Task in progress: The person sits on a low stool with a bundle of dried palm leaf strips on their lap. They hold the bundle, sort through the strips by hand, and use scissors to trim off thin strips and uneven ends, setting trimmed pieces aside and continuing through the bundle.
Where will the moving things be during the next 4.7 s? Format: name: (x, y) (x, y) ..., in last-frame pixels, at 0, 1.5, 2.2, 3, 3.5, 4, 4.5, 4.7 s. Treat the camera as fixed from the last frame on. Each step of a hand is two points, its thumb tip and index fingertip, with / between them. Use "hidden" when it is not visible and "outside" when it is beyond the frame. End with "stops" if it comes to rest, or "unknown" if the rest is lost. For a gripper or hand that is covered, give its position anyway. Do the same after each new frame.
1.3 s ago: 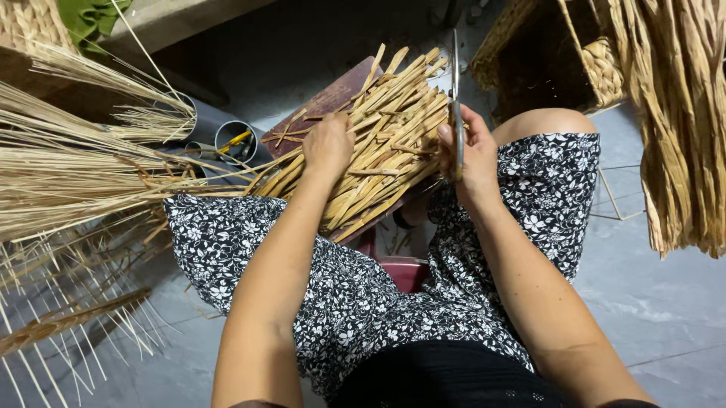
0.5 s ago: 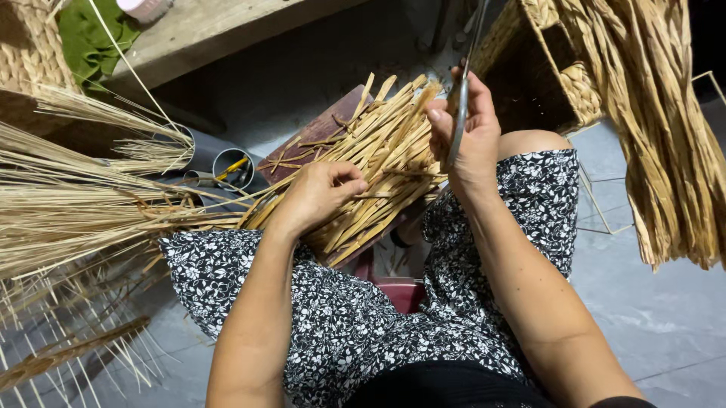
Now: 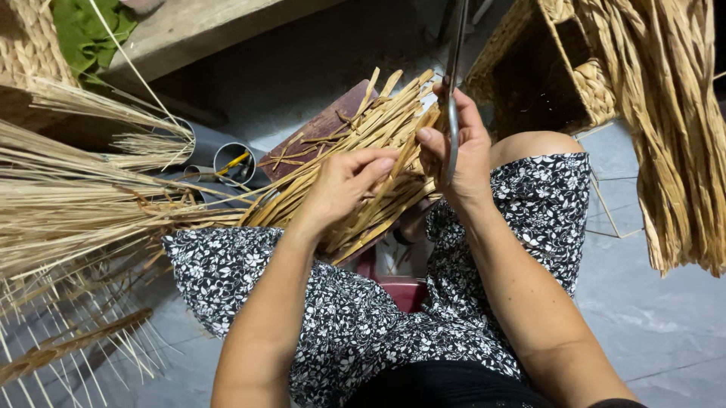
large metal scissors: (450, 88) (421, 131) (471, 116) (503, 105) (466, 111) (440, 136) (402, 150) (402, 147)
small bunch of dried palm strips: (391, 176) (376, 148) (350, 132) (403, 158) (404, 160) (377, 150) (366, 140) (368, 140)
left hand: (389, 166)/(396, 160) (372, 135)/(377, 144) (353, 147)/(344, 139) (371, 175)/(366, 172) (409, 173)/(405, 163) (390, 150)/(394, 145) (377, 140)/(376, 135) (381, 141)/(380, 140)
right hand: (420, 131)/(438, 92) (404, 162)/(415, 132) (461, 127)/(451, 116) (458, 133)/(483, 101) (426, 149)/(454, 109) (414, 161)/(438, 116) (384, 184)/(405, 139) (384, 183)/(403, 140)

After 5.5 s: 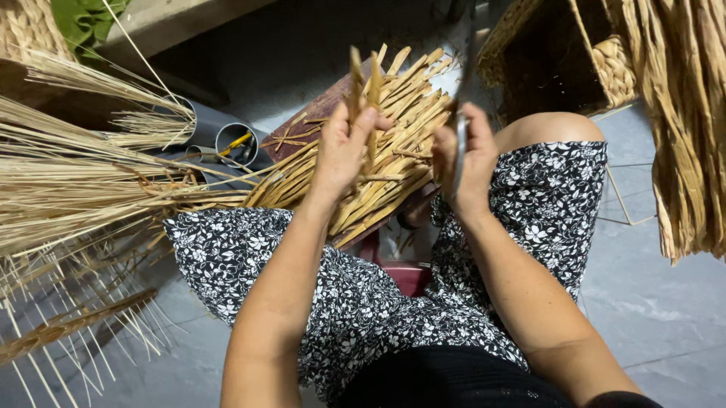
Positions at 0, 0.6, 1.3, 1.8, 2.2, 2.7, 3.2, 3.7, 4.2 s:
large metal scissors: (462, 108) (487, 96) (430, 126) (401, 110) (407, 107) (412, 112) (515, 89) (493, 87) (434, 123)
small bunch of dried palm strips: (364, 108) (362, 119) (333, 107) (353, 108) (362, 117) (370, 113) (331, 78) (362, 106) (348, 88)
left hand: (374, 108)/(379, 105) (384, 130)/(364, 118) (363, 126)/(354, 123) (367, 123)/(370, 122) (383, 133)/(384, 131) (389, 130)/(392, 131) (350, 82)/(352, 89) (366, 124)/(356, 111) (367, 110)/(371, 118)
right hand: (436, 129)/(444, 109) (469, 112)/(470, 94) (403, 162)/(430, 112) (372, 151)/(404, 95) (379, 153)/(414, 96) (388, 148)/(413, 100) (494, 114)/(493, 84) (476, 105)/(477, 82) (407, 139)/(429, 99)

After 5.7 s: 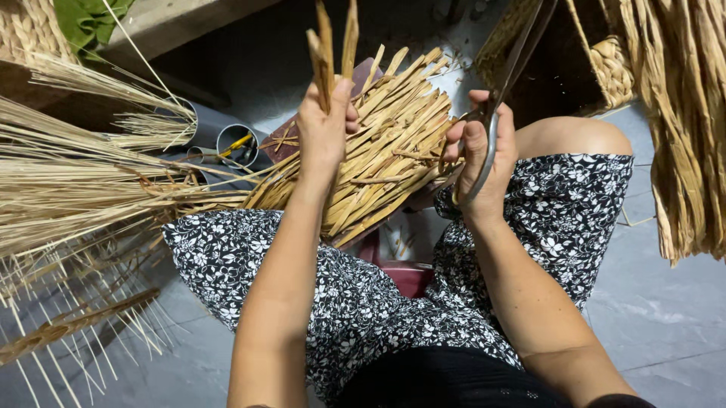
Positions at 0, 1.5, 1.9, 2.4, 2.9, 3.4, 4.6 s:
large metal scissors: (493, 104) (435, 120) (422, 127) (427, 127) (460, 110) (492, 106) (462, 104)
small bunch of dried palm strips: (330, 77) (363, 108) (360, 110) (376, 117) (368, 104) (359, 88) (353, 105)
left hand: (351, 85)/(349, 92) (384, 133)/(376, 112) (385, 126)/(386, 122) (402, 139)/(399, 134) (384, 123)/(384, 120) (362, 108)/(357, 101) (348, 128)/(349, 110)
right hand: (471, 121)/(473, 96) (409, 146)/(428, 109) (394, 159)/(419, 111) (400, 154)/(423, 115) (437, 135)/(442, 111) (475, 120)/(474, 100) (448, 114)/(443, 102)

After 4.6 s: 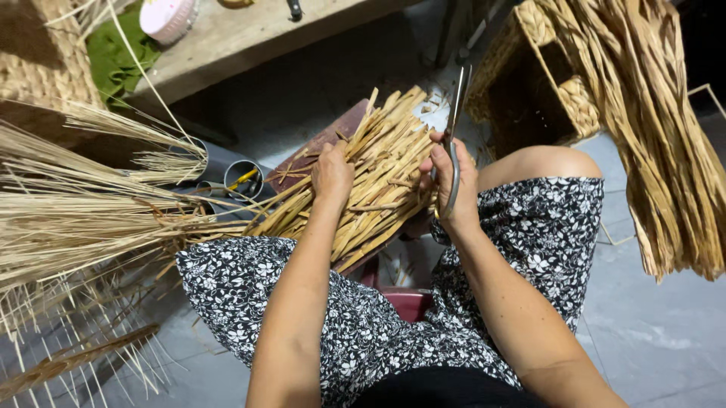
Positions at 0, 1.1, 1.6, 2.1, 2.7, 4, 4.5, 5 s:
large metal scissors: (449, 138) (459, 121) (476, 126) (444, 136) (411, 167) (424, 160) (492, 138) (490, 139)
small bunch of dried palm strips: (352, 142) (328, 152) (347, 148) (372, 151) (363, 146) (376, 152) (326, 121) (379, 157)
left hand: (347, 162)/(348, 146) (345, 179)/(345, 174) (358, 177)/(362, 173) (391, 170)/(390, 157) (384, 164)/(382, 157) (393, 174)/(392, 168) (350, 130)/(343, 133) (395, 177)/(384, 164)
right hand: (437, 148)/(433, 137) (431, 153)/(439, 133) (430, 160)/(442, 138) (410, 172)/(423, 146) (388, 188)/(407, 151) (402, 178)/(410, 161) (476, 149)/(469, 139) (478, 146)/(470, 138)

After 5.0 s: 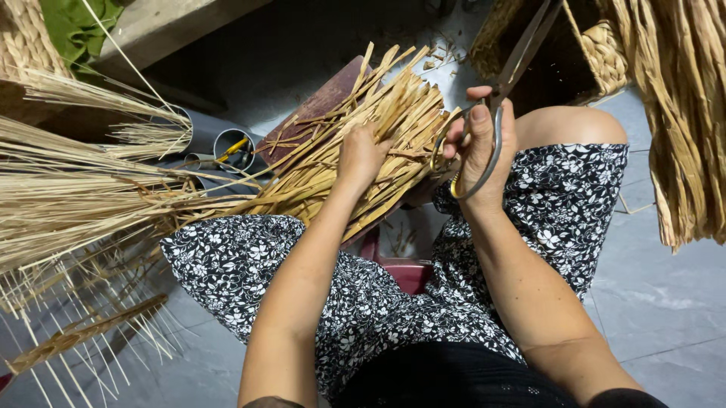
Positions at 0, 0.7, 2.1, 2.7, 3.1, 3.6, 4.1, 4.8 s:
large metal scissors: (497, 96) (418, 130) (507, 94) (489, 97) (442, 115) (418, 124) (415, 132) (396, 148)
small bunch of dried palm strips: (374, 119) (335, 104) (347, 94) (371, 108) (311, 89) (330, 99) (360, 97) (344, 113)
left hand: (392, 141)/(381, 127) (362, 130)/(354, 125) (360, 113)/(359, 102) (373, 141)/(361, 128) (334, 98)/(329, 98) (347, 119)/(344, 113) (376, 125)/(363, 107) (368, 138)/(348, 111)
right hand: (482, 104)/(474, 95) (396, 145)/(408, 119) (488, 107)/(481, 95) (473, 106)/(466, 98) (422, 132)/(420, 122) (397, 139)/(399, 127) (392, 151)/(405, 125) (379, 165)/(393, 134)

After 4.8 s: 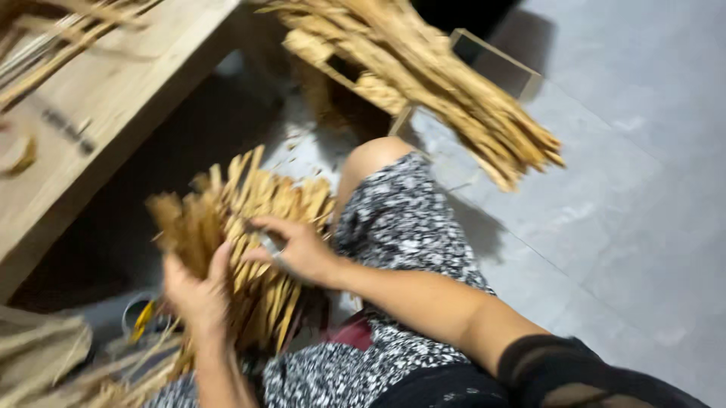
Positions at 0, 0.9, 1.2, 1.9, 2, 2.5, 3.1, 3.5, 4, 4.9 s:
large metal scissors: (259, 236) (250, 222) (253, 217) (281, 182) (282, 175) (272, 173) (259, 213) (263, 215) (268, 191) (263, 221)
small bunch of dried palm strips: (193, 236) (153, 255) (156, 256) (232, 242) (236, 238) (183, 233) (205, 220) (211, 223) (199, 227) (202, 226)
left hand: (227, 243)/(197, 232) (185, 254)/(175, 241) (190, 255)/(184, 249) (254, 253)/(246, 233) (261, 253)/(254, 235) (213, 241)/(220, 234) (227, 229)/(235, 225) (231, 232)/(239, 230) stops
right hand: (248, 259)/(252, 226) (242, 254)/(248, 221) (243, 246)/(246, 215) (260, 219)/(264, 183) (262, 213)/(265, 179) (260, 212)/(259, 180) (249, 239)/(248, 207) (253, 241)/(251, 211) (259, 223)/(258, 203) (250, 242)/(252, 219)

